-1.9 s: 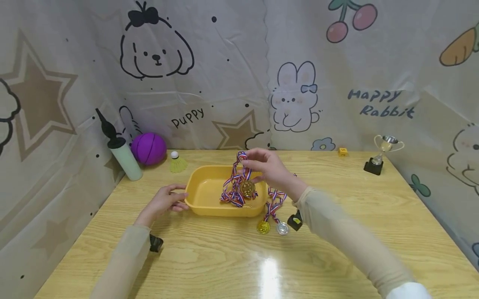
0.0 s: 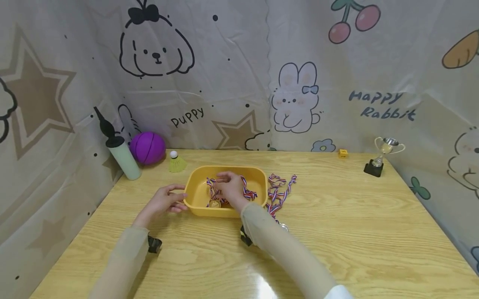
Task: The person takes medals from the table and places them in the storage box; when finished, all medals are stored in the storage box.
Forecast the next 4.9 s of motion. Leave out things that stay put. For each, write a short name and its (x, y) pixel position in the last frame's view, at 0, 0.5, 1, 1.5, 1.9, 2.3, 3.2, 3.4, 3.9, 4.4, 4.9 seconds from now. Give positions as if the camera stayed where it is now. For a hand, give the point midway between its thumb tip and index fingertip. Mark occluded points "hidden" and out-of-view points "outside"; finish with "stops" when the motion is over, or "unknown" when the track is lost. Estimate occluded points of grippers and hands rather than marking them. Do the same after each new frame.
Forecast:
silver medal with striped ribbon: (284, 228) (284, 228) (284, 228) (284, 228) (284, 228) (284, 228) (285, 228) (284, 227) (290, 220) (296, 205) (301, 185)
gold medal with striped ribbon: (263, 229) (263, 229) (263, 229) (263, 229) (263, 229) (263, 229) (264, 228) (266, 226) (269, 223) (270, 217) (273, 216)
right hand: (215, 178) (214, 179) (237, 166) (284, 177) (279, 202) (275, 212) (275, 212) (276, 209) (280, 204) (285, 189) (289, 168)

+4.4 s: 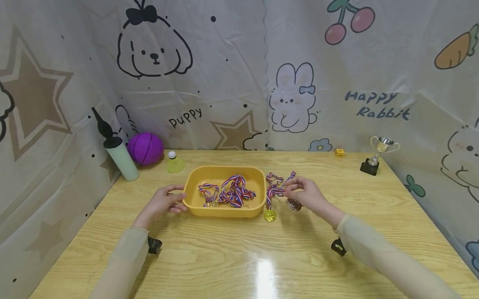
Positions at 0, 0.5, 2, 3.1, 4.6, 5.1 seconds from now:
silver medal with striped ribbon: (294, 203) (300, 184) (306, 147) (300, 155) (257, 151) (251, 169)
right hand: (283, 188) (288, 167) (297, 127) (291, 137) (249, 131) (244, 152)

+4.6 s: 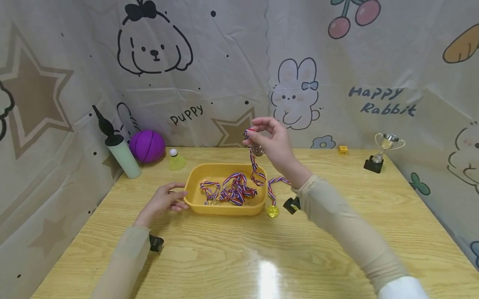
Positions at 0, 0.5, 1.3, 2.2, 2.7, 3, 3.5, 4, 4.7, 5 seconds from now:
silver medal with striped ribbon: (257, 149) (252, 167) (241, 189) (239, 196) stops
right hand: (249, 129) (245, 150) (236, 176) (232, 182) (243, 179) (259, 171) (275, 181) (273, 190) (271, 197) (270, 199)

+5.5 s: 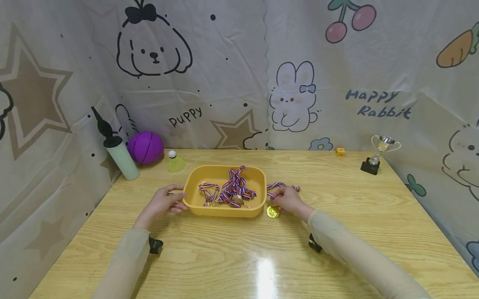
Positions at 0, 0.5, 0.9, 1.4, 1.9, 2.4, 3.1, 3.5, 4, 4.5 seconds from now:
gold medal with striped ribbon: (273, 212) (278, 208) (282, 194) (281, 185) (269, 181) (256, 174) (218, 161) (210, 168) (212, 188) (213, 200)
right hand: (270, 200) (276, 195) (280, 183) (278, 174) (267, 170) (254, 164) (220, 150) (211, 156) (213, 174) (214, 189)

